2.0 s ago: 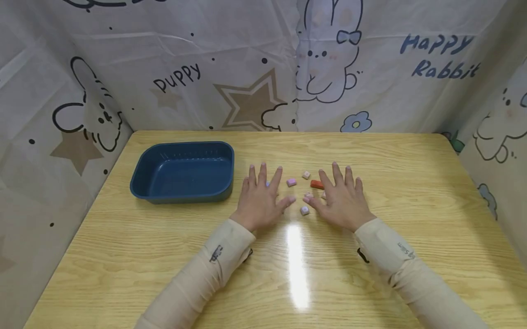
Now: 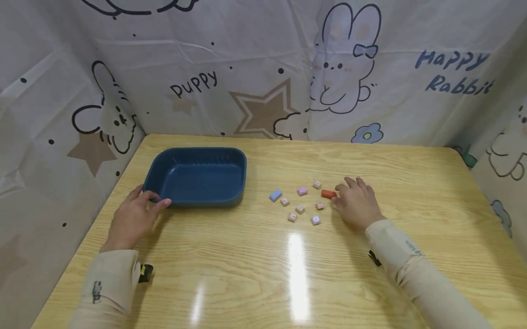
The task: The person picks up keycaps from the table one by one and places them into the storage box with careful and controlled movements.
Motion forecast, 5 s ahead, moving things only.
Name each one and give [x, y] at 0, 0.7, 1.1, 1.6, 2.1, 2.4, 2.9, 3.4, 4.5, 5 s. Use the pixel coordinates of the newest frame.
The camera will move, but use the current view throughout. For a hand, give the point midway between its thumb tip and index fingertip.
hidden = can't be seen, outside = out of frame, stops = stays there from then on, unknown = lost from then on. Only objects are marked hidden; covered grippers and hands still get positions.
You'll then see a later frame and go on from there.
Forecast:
red keycap: [329, 194] [327, 194] [324, 191] [264, 173] [221, 173] [217, 192] stops
blue keycap: [275, 196] [275, 196] [275, 196] [275, 196] [275, 196] [275, 196] [275, 196] [274, 197] [216, 181] [217, 200]
right hand: [327, 193] [322, 194] [318, 192] [262, 173] [220, 168] [257, 164] [271, 192] [267, 196] [214, 180] [226, 178]

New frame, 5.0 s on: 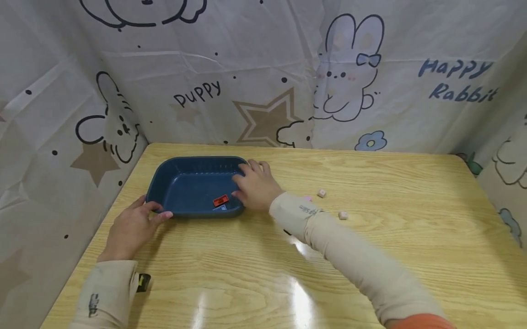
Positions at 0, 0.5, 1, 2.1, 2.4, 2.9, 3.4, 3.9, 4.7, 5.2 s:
pink keycap: [309, 198] [309, 198] [309, 198] [309, 198] [309, 198] [309, 198] [308, 199] [307, 199] [301, 196] [266, 184]
beige keycap: [322, 193] [322, 193] [322, 193] [275, 179] [239, 181] [238, 192] [236, 203] stops
right hand: [230, 186] [295, 182] [316, 190] [269, 178] [238, 183] [221, 185] [279, 179] [298, 196] [294, 195] [262, 183]

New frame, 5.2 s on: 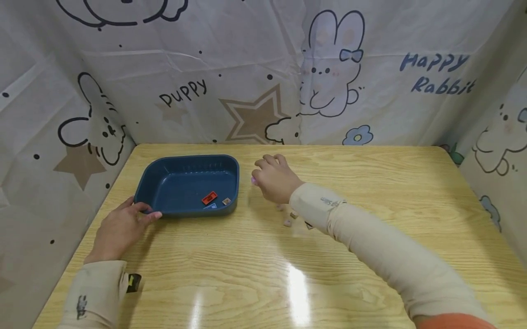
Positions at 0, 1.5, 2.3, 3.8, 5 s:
pink keycap: [254, 181] [226, 199] stops
beige keycap: [280, 207] hidden [279, 206] [225, 183] [218, 203]
right hand: [250, 180] [246, 182] [271, 203] [222, 183] [282, 186]

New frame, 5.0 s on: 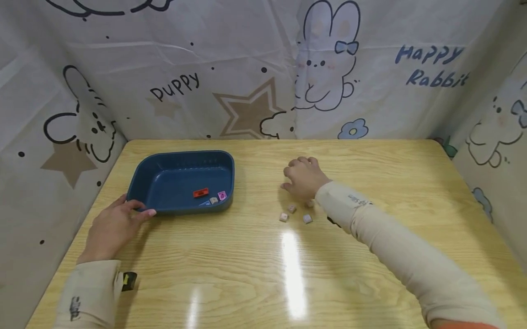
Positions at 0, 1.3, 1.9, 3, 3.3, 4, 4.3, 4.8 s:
beige keycap: [310, 204] [301, 191] [242, 173] [213, 170] stops
beige keycap: hidden hidden hidden hidden [327, 202] [328, 202] [326, 199] [306, 182]
right hand: [277, 182] [292, 192] [235, 176] [245, 173] [290, 180] [319, 201] [318, 198] [299, 185]

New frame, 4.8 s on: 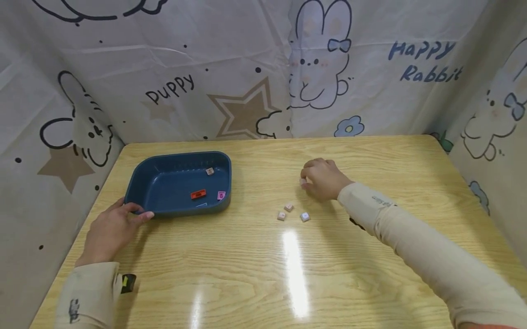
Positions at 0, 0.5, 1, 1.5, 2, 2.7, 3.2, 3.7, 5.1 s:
beige keycap: [303, 181] [249, 175] [218, 176] [209, 194] stops
beige keycap: [289, 207] [289, 207] [289, 207] [289, 207] [289, 207] [288, 206] [285, 203] [270, 184] [217, 183]
right hand: [295, 184] [245, 176] [213, 176] [203, 180] [244, 177] [284, 206] [281, 202] [264, 186] [215, 174]

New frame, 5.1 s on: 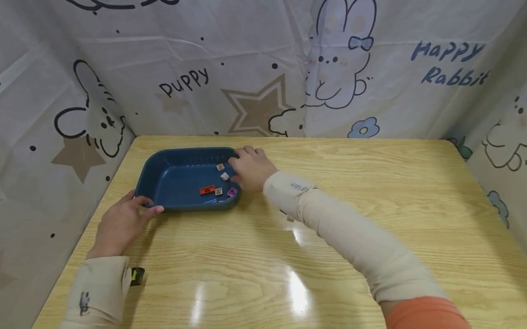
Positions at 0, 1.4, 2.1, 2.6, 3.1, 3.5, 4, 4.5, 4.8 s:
beige keycap: [290, 218] [292, 215] [287, 208] [254, 176] [219, 171] [225, 181] stops
right hand: [227, 171] [284, 215] [281, 205] [249, 179] [215, 172] [212, 174] [254, 172] [298, 197] [305, 215]

